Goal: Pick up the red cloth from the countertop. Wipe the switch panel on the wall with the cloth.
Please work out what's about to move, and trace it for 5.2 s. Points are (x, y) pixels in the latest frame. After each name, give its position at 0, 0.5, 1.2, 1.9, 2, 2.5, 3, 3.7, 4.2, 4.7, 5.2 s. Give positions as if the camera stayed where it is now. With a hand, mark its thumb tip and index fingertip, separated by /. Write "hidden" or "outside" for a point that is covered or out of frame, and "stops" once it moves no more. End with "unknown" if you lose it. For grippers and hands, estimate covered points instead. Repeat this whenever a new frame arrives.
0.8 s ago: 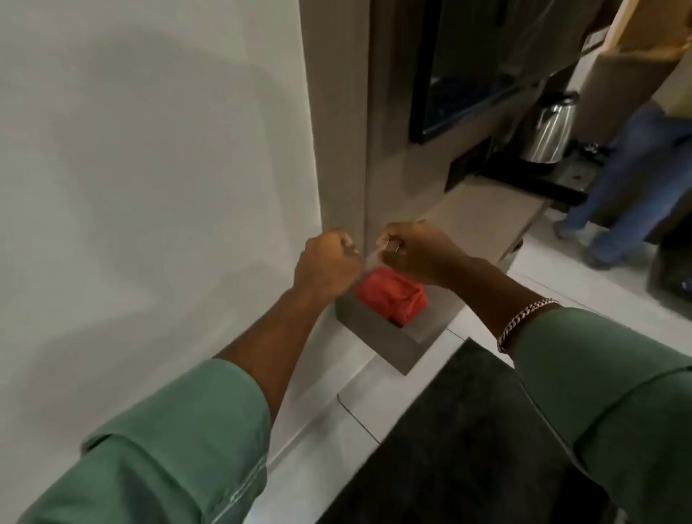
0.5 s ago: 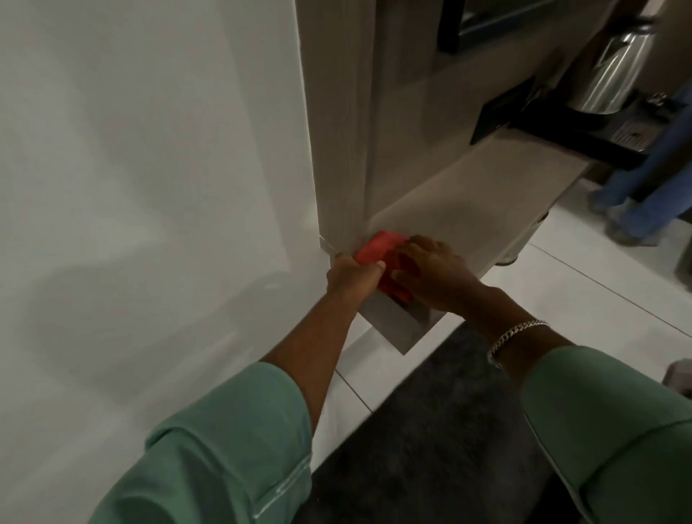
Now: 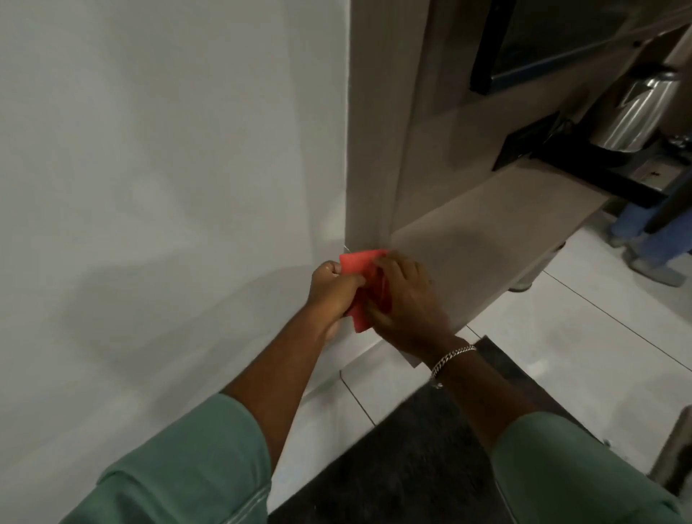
red cloth: (365, 287) outside hidden hidden hidden hidden hidden hidden hidden hidden hidden
left hand: (362, 283)/(356, 274) outside unknown
right hand: (362, 299)/(374, 260) outside unknown

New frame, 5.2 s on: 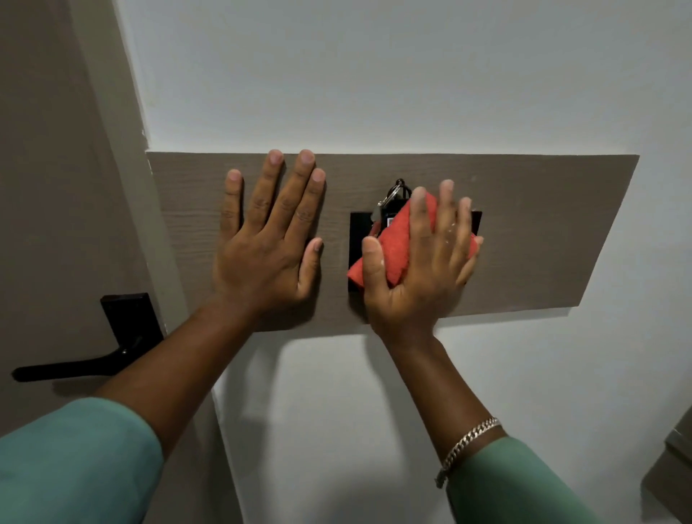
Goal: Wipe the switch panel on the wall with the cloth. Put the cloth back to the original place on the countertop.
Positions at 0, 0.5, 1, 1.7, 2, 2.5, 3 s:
red cloth: (402, 243) (424, 259) (431, 262) (503, 252) (687, 295) outside outside
left hand: (316, 232)/(308, 166) (316, 234)/(310, 168) (316, 238)/(308, 165) (489, 255)/(473, 243) (668, 276)/(662, 263) outside outside
right hand: (374, 235)/(422, 191) (406, 248)/(449, 199) (395, 283)/(442, 208) (471, 268)/(549, 191) (636, 336)/outside outside outside

